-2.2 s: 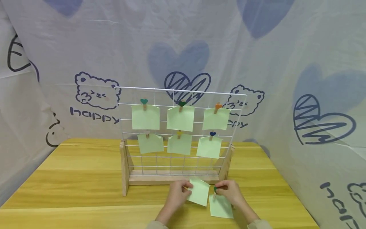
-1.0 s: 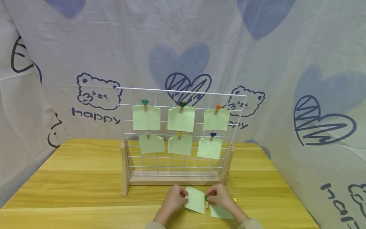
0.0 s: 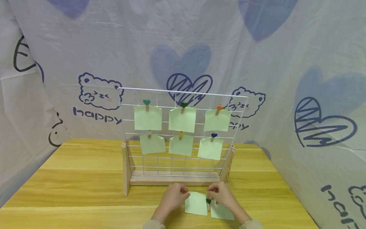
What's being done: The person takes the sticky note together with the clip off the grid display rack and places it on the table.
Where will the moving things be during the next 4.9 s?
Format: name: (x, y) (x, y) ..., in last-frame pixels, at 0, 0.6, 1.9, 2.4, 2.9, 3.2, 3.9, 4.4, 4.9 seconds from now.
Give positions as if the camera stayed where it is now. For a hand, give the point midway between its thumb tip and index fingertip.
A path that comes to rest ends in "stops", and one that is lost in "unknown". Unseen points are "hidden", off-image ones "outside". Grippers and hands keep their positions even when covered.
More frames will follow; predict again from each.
left hand: (188, 189) (191, 183) (197, 168) (200, 161) (202, 157) (202, 154) (201, 149) stops
right hand: (204, 188) (208, 175) (209, 147) (210, 140) (210, 135) stops

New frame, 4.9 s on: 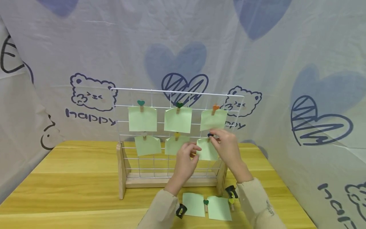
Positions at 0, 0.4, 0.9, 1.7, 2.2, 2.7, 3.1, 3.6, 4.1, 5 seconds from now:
light green sticky note: (208, 149) (207, 150) (207, 150) (207, 149) (207, 149) (208, 150) (207, 151) (206, 153) (202, 155) (195, 161)
blue heart clip: (209, 136) (209, 136) (210, 136) (211, 137) (211, 137) (211, 137) (213, 139) (213, 143) (212, 145) (207, 154)
left hand: (197, 150) (197, 151) (197, 151) (197, 149) (198, 149) (198, 150) (198, 151) (196, 154) (192, 156) (185, 161)
right hand: (207, 133) (206, 133) (206, 136) (206, 134) (207, 134) (208, 135) (211, 136) (212, 140) (209, 144) (204, 151)

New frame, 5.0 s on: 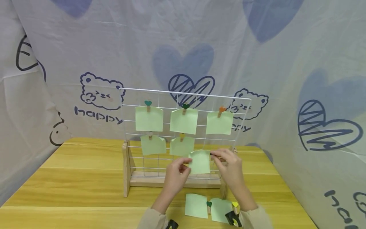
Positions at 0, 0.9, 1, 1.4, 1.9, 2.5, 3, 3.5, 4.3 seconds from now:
light green sticky note: (200, 162) (193, 168) (192, 168) (188, 170) (182, 172) (178, 175) (176, 178) (175, 183) (172, 194)
blue heart clip: (212, 155) (204, 163) (203, 165) (200, 170) (195, 175) (191, 182) (188, 187) (188, 191) (184, 198)
left hand: (189, 162) (184, 168) (182, 168) (179, 169) (174, 172) (169, 175) (167, 178) (167, 182) (165, 190)
right hand: (209, 153) (203, 161) (202, 162) (199, 166) (195, 171) (190, 177) (188, 182) (187, 186) (184, 192)

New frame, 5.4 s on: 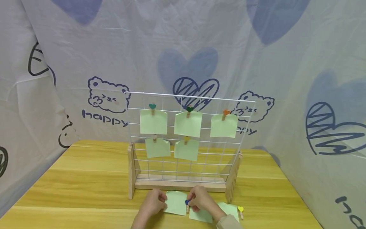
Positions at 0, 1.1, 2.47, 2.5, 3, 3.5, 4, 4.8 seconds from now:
left hand: (166, 198) (176, 183) (183, 164) (183, 164) (182, 158) (182, 152) (180, 149) (178, 146)
right hand: (187, 199) (188, 185) (190, 163) (190, 163) (192, 152) (191, 144) (188, 145) (186, 136)

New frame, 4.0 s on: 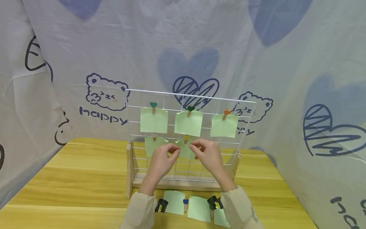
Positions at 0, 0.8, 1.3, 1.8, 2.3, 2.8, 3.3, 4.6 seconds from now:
right hand: (188, 144) (186, 135) (186, 135) (184, 133) (183, 133) (182, 136) stops

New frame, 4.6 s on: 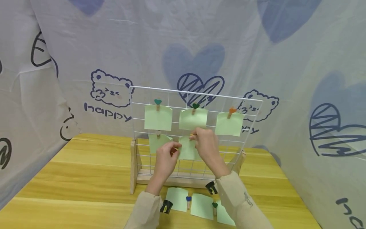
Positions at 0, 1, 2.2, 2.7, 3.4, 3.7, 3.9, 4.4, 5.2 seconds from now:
light green sticky note: (188, 149) (189, 152) (184, 157) (181, 160) (176, 167) (173, 171) (172, 172) (166, 175) (159, 180)
yellow heart clip: (192, 137) (194, 140) (194, 148) (191, 153) (189, 161) (186, 165) (184, 167) (179, 173) (173, 181)
left hand: (179, 146) (179, 149) (175, 154) (171, 158) (166, 164) (164, 167) (161, 169) (156, 172) (150, 177)
right hand: (188, 135) (192, 137) (189, 144) (187, 148) (185, 157) (184, 162) (182, 165) (177, 171) (171, 177)

